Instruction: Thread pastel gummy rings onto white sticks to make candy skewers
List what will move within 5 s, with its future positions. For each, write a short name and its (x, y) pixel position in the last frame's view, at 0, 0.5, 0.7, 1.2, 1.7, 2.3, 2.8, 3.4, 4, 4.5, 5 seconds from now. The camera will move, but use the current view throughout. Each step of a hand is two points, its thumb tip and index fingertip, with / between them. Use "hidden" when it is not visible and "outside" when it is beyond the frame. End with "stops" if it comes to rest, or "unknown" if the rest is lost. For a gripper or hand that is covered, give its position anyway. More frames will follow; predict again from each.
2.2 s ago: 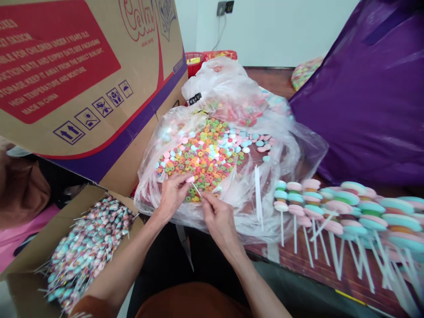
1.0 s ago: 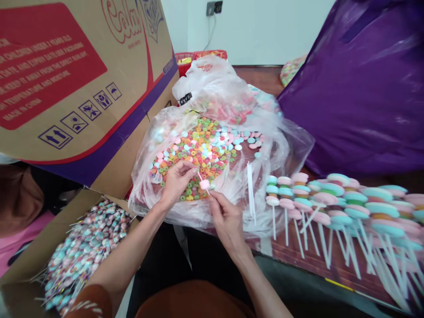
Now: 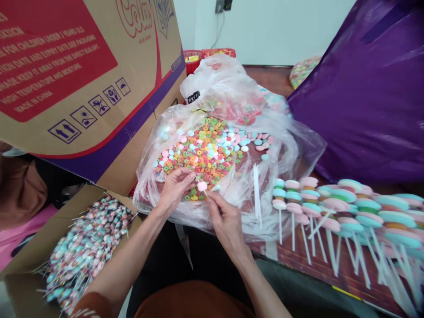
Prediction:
white stick skewer with pink candies: (203, 187) (205, 192) (208, 188) (208, 190) (206, 190) (206, 190) (203, 192) (202, 192) (214, 190) (214, 190) (208, 191)
pale pink candy disc: hidden hidden hidden hidden hidden (176, 160) (189, 172) (195, 179) (211, 180) (211, 180) (203, 180)
left hand: (196, 173)/(192, 173) (208, 185)/(199, 182) (186, 167)/(187, 165) (165, 153)/(169, 153) (172, 154)/(174, 152) (179, 164)/(178, 156) (191, 176)/(191, 167) (193, 182)/(198, 176) (198, 169)/(205, 168) (206, 166)/(208, 168) (201, 174)/(198, 169)
right hand: (210, 200)/(202, 195) (209, 196)/(205, 202) (211, 194)/(208, 201) (211, 196)/(207, 202) (210, 196)/(206, 201) (209, 197)/(205, 201) (207, 198)/(202, 201) (206, 197)/(203, 206) (215, 195)/(213, 202) (217, 196)/(213, 202) (211, 197)/(208, 204)

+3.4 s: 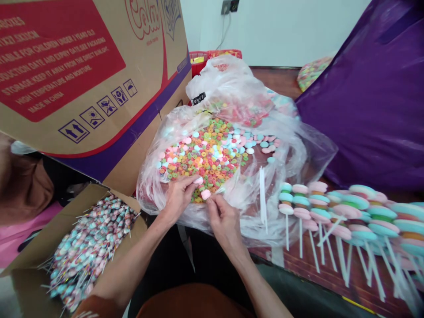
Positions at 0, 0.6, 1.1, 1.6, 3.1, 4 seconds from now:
white stick skewer with pink candies: (206, 194) (218, 192) (219, 193) (212, 193) (207, 198) (213, 192)
pale pink candy disc: (199, 181) (215, 182) (216, 182) (208, 182) (202, 192) (208, 183)
left hand: (197, 184)/(202, 177) (202, 170)/(209, 169) (210, 168)/(212, 170) (206, 176)/(202, 171) (205, 186)/(201, 189) (187, 142)/(191, 138)
right hand: (210, 199)/(207, 208) (220, 197)/(217, 205) (221, 198)/(217, 205) (216, 200)/(212, 206) (214, 204)/(208, 207) (217, 199)/(211, 204)

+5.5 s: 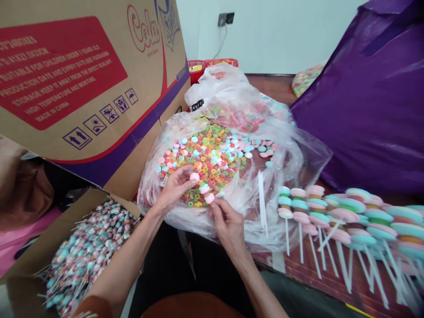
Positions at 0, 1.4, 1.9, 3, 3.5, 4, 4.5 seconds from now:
white stick skewer with pink candies: (209, 198) (205, 198) (207, 199) (383, 216) (277, 186) (279, 186) (279, 193)
pink candy disc: (194, 178) (198, 182) (200, 186) hidden hidden hidden hidden
left hand: (199, 181)/(195, 172) (196, 186)/(201, 179) (197, 187)/(202, 183) (202, 186)/(198, 179) (183, 176)/(186, 172) (186, 158)/(191, 158) (190, 161)/(193, 160)
right hand: (213, 204)/(208, 209) (212, 205)/(210, 214) (211, 205)/(207, 211) (345, 220)/(332, 212) (266, 196)/(262, 193) (269, 198)/(265, 190) (265, 201)/(263, 201)

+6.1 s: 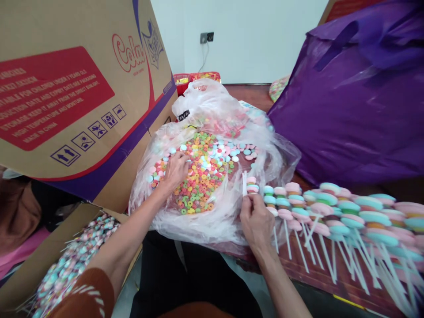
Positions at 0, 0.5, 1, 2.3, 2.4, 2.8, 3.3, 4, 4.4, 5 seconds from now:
white stick skewer with blue candy: (244, 185) (215, 187) (211, 185) (199, 203) (204, 197) (204, 198) (203, 199) (204, 198) (200, 198) (194, 200)
left hand: (187, 162)/(191, 163) (195, 194)/(194, 192) (192, 194)/(190, 191) (191, 196)/(197, 190) (190, 189)/(196, 183) (190, 184)/(193, 184) (179, 182)/(184, 178) (194, 188)/(197, 186) (191, 188)/(194, 188) (189, 186)/(188, 188)
right hand: (245, 198)/(243, 200) (204, 195)/(203, 197) (205, 201)/(200, 199) (199, 210)/(192, 216) (205, 208)/(198, 211) (208, 211)/(200, 205) (208, 213)/(201, 204) (213, 213)/(203, 209) (207, 211)/(198, 204) (205, 215)/(194, 207)

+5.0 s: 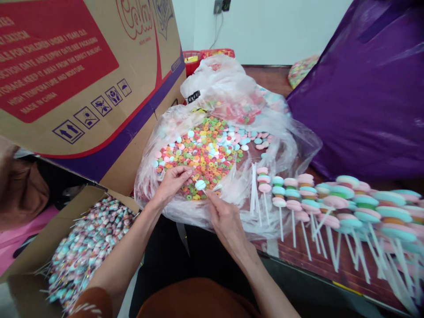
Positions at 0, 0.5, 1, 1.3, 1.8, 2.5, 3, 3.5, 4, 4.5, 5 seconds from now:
white stick skewer with blue candy: (201, 186) (202, 183) (201, 184) (214, 180) (211, 180) (212, 181) (212, 181) (211, 181) stops
pink candy disc: hidden hidden hidden hidden hidden hidden (190, 164) (192, 172) (193, 172) (193, 169) (194, 172)
left hand: (197, 172)/(195, 174) (201, 175)/(199, 177) (196, 182)/(196, 182) (192, 163)/(196, 164) (193, 167)/(195, 169) (191, 164)/(195, 166) (187, 165)/(189, 165) (187, 170)/(192, 167) (192, 174)/(197, 166) (192, 168)/(197, 164) (196, 175)/(200, 171)
right hand: (211, 201)/(200, 194) (207, 196)/(199, 190) (208, 194)/(200, 194) (216, 190)/(210, 191) (214, 191)/(209, 195) (214, 191)/(209, 196) (214, 192)/(209, 198) stops

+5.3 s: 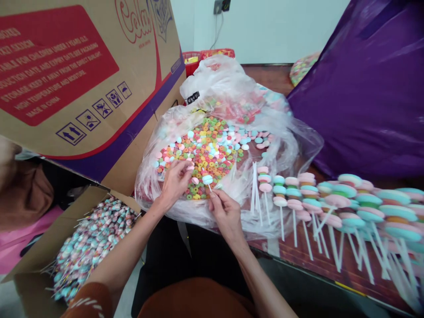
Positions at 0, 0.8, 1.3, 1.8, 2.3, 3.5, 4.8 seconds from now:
white stick skewer with blue candy: (208, 181) (208, 181) (203, 183) (199, 184) (201, 185) (220, 186) (210, 186)
pink candy disc: (195, 180) (192, 173) (191, 169) (193, 171) (197, 177) (218, 176) (206, 176)
left hand: (191, 171)/(193, 167) (198, 179)/(202, 176) (193, 170)/(194, 163) (191, 174)/(195, 166) (194, 180)/(201, 174) (211, 166)/(212, 171) (207, 169)/(205, 170)
right hand: (211, 192)/(207, 201) (210, 193)/(206, 199) (208, 196)/(202, 197) (204, 195)/(202, 204) (204, 193)/(204, 205) (222, 193)/(219, 205) (213, 193)/(211, 205)

